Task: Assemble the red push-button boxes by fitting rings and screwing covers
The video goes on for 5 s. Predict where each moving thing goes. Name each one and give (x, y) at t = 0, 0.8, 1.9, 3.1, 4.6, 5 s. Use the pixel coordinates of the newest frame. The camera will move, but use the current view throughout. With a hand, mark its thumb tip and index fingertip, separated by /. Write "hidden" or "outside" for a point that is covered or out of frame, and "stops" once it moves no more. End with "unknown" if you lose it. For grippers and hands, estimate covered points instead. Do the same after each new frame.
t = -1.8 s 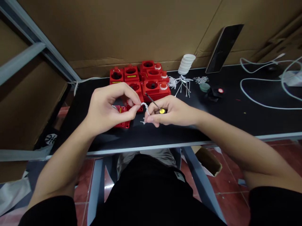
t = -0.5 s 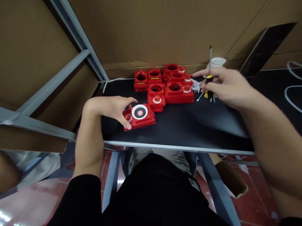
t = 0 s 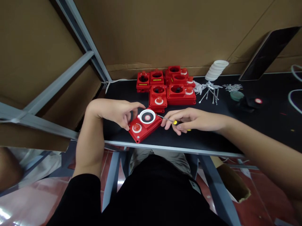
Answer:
red push-button box with white ring and black disc: (144, 125) (151, 135) (160, 123) stops
black and yellow screwdriver: (174, 122) (189, 113) (206, 92) (186, 89) (186, 103) (188, 88)
small silver screw: hidden (165, 143) (174, 116) (175, 115) hidden (175, 115)
left hand: (129, 129)/(148, 111) (148, 139)/(152, 121) (160, 133)/(159, 118) (160, 131)/(159, 117) (158, 133)/(158, 117) (157, 133)/(158, 116)
right hand: (173, 131)/(166, 132) (187, 122)/(169, 115) (197, 93)/(204, 76) (198, 47)/(182, 70) (207, 55)/(205, 88) (189, 59)/(181, 71)

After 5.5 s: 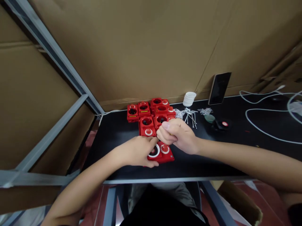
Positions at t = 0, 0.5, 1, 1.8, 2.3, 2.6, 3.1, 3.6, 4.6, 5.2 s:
black and yellow screwdriver: (167, 124) (167, 116) (168, 115) (164, 127) (165, 125) (160, 131) (160, 133) (177, 128) (173, 126) (174, 126)
small silver screw: (164, 144) (164, 141) (164, 138) (165, 137) (165, 137) (164, 138) (163, 138) (165, 138) stops
left hand: (155, 165)/(155, 148) (154, 170)/(156, 148) (157, 168)/(157, 147) (156, 161)/(157, 143) (157, 159)/(157, 142) stops
right hand: (162, 121)/(178, 139) (163, 103)/(166, 118) (167, 97)/(168, 116) (166, 99)/(182, 118) (161, 97)/(176, 115) (157, 111)/(180, 119) (162, 114)/(189, 123) (173, 109)/(188, 132) (165, 107)/(181, 123) (175, 102)/(193, 117)

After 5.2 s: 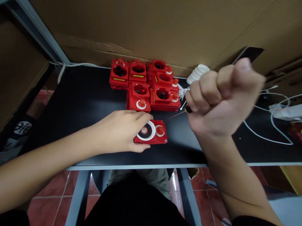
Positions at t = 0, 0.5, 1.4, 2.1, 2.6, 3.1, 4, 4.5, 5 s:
black and yellow screwdriver: (193, 108) (197, 99) (175, 115) (196, 98) (195, 99) (185, 97) (184, 99) (187, 100) (186, 108)
right hand: (240, 54)/(230, 99) (236, 39)/(219, 90) unknown

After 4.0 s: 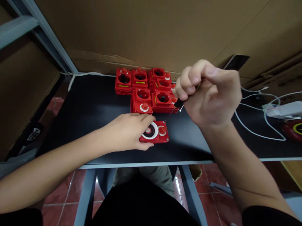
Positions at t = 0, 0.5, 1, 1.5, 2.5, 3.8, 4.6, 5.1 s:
black and yellow screwdriver: (182, 100) (185, 102) (184, 108) (208, 108) (198, 99) (197, 97) (199, 98) (195, 94)
small silver screw: (165, 122) (165, 121) (164, 121) (166, 121) (167, 121) (170, 119) stops
right hand: (207, 61)/(207, 92) (198, 68)/(203, 95) (206, 70)/(218, 103) (205, 81)/(209, 117) (237, 49)/(211, 91) (211, 68)/(198, 91) (217, 54)/(198, 92) (215, 56)/(195, 90)

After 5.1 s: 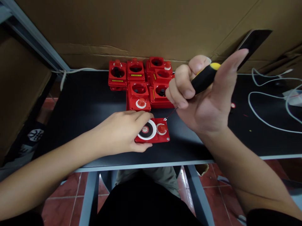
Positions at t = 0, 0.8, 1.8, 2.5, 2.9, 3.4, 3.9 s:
black and yellow screwdriver: (197, 85) (197, 86) hidden (174, 122) (189, 113) (223, 80) (228, 78)

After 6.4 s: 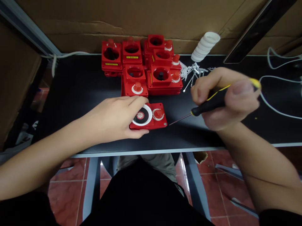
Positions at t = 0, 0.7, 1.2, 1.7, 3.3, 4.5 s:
black and yellow screwdriver: (212, 104) (215, 106) (219, 112) hidden (189, 81) (200, 69)
left hand: (143, 129)/(144, 108) (143, 129)/(145, 108) (144, 129)/(144, 109) (144, 129)/(142, 113) (142, 127)/(142, 106) (135, 129)/(138, 106)
right hand: (233, 79)/(195, 104) (239, 78)/(205, 101) (238, 103)/(213, 110) unknown

